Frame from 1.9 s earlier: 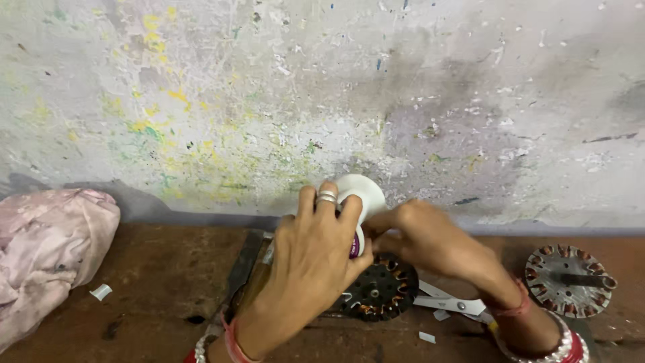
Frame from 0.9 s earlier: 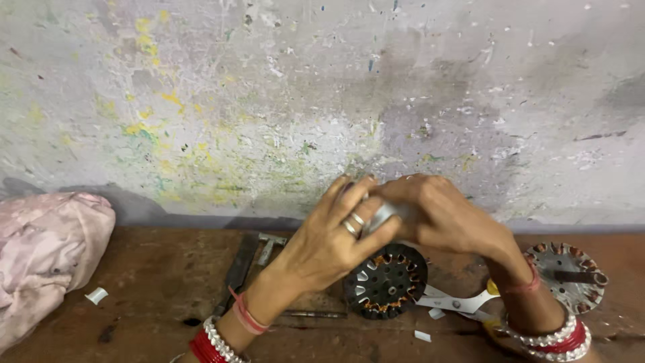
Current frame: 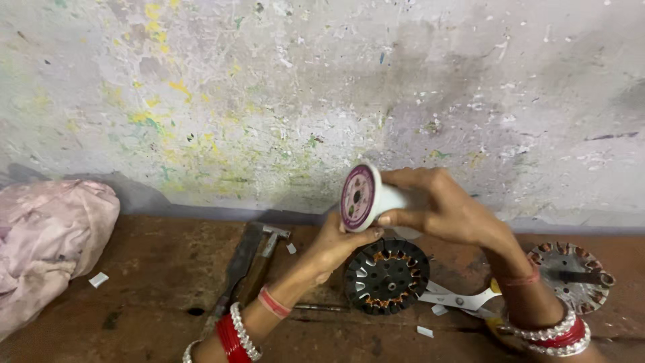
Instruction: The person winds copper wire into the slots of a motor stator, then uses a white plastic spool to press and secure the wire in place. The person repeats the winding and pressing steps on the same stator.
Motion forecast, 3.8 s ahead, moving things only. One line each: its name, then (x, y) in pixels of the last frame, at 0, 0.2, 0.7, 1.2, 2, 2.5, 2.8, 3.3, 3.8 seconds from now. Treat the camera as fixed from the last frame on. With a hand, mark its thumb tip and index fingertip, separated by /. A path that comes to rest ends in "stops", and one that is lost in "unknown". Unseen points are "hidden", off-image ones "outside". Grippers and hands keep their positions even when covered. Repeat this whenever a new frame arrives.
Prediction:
left hand: (379, 235)/(374, 208) (356, 228)/(352, 220) (347, 236)/(336, 230) (343, 248)/(335, 247) (361, 246)/(364, 244) (367, 225)/(370, 204) (366, 220)/(367, 203) (360, 238)/(364, 203) (349, 239)/(349, 228)
right hand: (384, 222)/(372, 182) (376, 237)/(360, 194) (380, 239)/(363, 194) (382, 240)/(363, 193) (401, 227)/(389, 182) (392, 223)/(383, 174) (390, 227)/(378, 180) (384, 224)/(373, 180) (389, 225)/(373, 180)

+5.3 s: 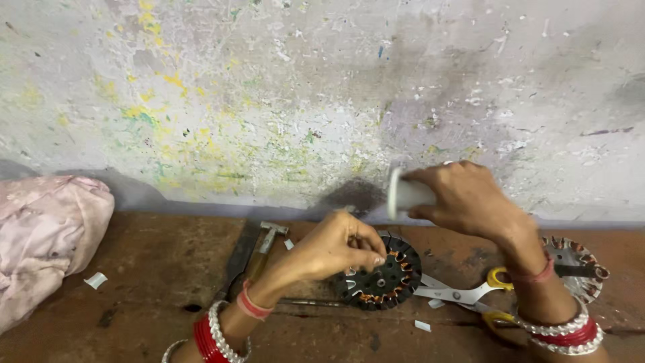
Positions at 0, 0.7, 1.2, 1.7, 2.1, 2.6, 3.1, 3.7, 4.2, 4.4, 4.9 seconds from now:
white plastic wire spool: (415, 194) (448, 254) (448, 259) (456, 248) stops
black motor stator with shaft: (382, 272) (385, 270) (384, 268) (383, 268) (373, 271) (336, 242) (354, 253) (347, 249) stops
left hand: (376, 261)/(380, 256) (368, 274)/(366, 244) (362, 230)/(361, 230) (362, 242)/(370, 245) (359, 243)/(361, 240) (325, 204)/(324, 194) (344, 222)/(340, 212) (337, 221)/(334, 210) (339, 220)/(337, 215) stops
right hand: (409, 215)/(402, 180) (450, 253)/(440, 243) (443, 268)/(424, 238) (409, 261)/(397, 225) (407, 270)/(391, 230) (380, 254)/(368, 189) (390, 268)/(395, 255) (391, 261)/(391, 259) (387, 296)/(385, 293) (394, 306)/(397, 297) (391, 288)/(398, 263)

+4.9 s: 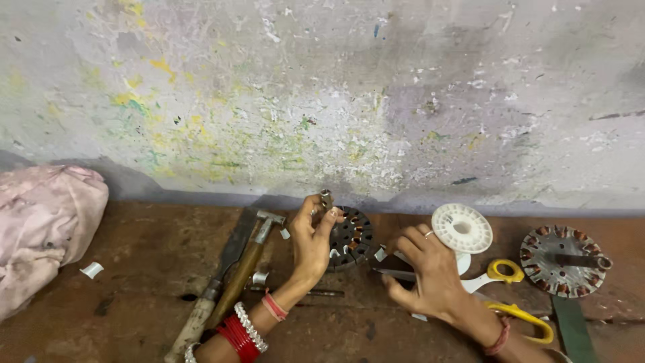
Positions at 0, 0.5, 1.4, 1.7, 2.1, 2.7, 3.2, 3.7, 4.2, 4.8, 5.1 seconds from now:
right hand: (387, 278)/(394, 252) (380, 260)/(384, 257) (388, 250)/(385, 251) (382, 262)/(381, 270) (375, 261)/(374, 262) (382, 249)/(382, 246) (367, 285)/(367, 280) (394, 262)/(394, 257) (373, 265)/(383, 229) (373, 260)/(374, 255) (385, 247)/(384, 247)

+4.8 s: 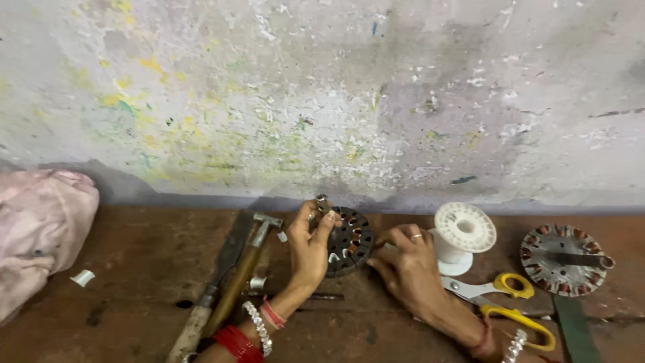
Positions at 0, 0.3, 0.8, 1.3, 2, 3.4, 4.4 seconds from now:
left hand: (332, 213)/(332, 210) (332, 214)/(333, 212) (332, 214)/(333, 212) (332, 212)/(334, 213) (331, 217)/(327, 212) (386, 330)/(372, 316) (398, 349)/(374, 335)
right hand: (375, 263)/(376, 257) (386, 249)/(386, 249) (378, 283)/(375, 280) (385, 299)/(382, 289) (432, 252)/(427, 244) (418, 302)/(399, 289) (436, 256)/(434, 196)

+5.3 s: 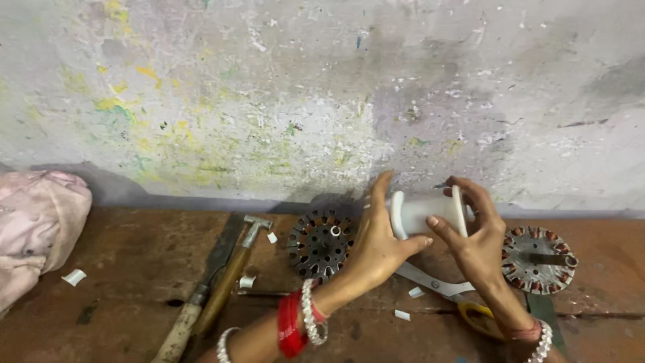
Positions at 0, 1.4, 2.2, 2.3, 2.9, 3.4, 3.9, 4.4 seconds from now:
white plastic wire spool: (428, 215) (439, 217) (454, 258) (442, 248) (409, 226) (412, 224) (418, 234) (449, 238)
left hand: (427, 243)/(385, 177) (435, 268)/(431, 285) (420, 241)/(414, 256) (411, 240)/(420, 245) (399, 241)/(362, 202) (386, 224)/(388, 204) (396, 236)/(401, 218) (402, 235)/(397, 174)
right hand: (429, 220)/(453, 180) (431, 224)/(456, 185) (470, 246)/(442, 207) (458, 234)/(434, 202) (403, 246)/(445, 205) (407, 266)/(432, 197) (418, 267)/(416, 210) (437, 245)/(440, 199)

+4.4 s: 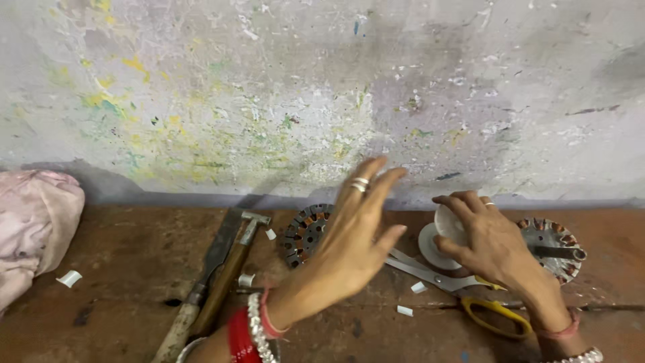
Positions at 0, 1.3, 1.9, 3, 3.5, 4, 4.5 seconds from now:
black motor stator with shaft: (310, 238) (327, 240) stops
left hand: (402, 234)/(396, 170) (320, 222)/(324, 222) stops
right hand: (438, 241)/(441, 194) (386, 274)/(385, 270) (391, 266)/(389, 227) (365, 260)/(368, 254) (363, 265)/(365, 264) (385, 243)/(390, 241) (406, 223)/(398, 227)

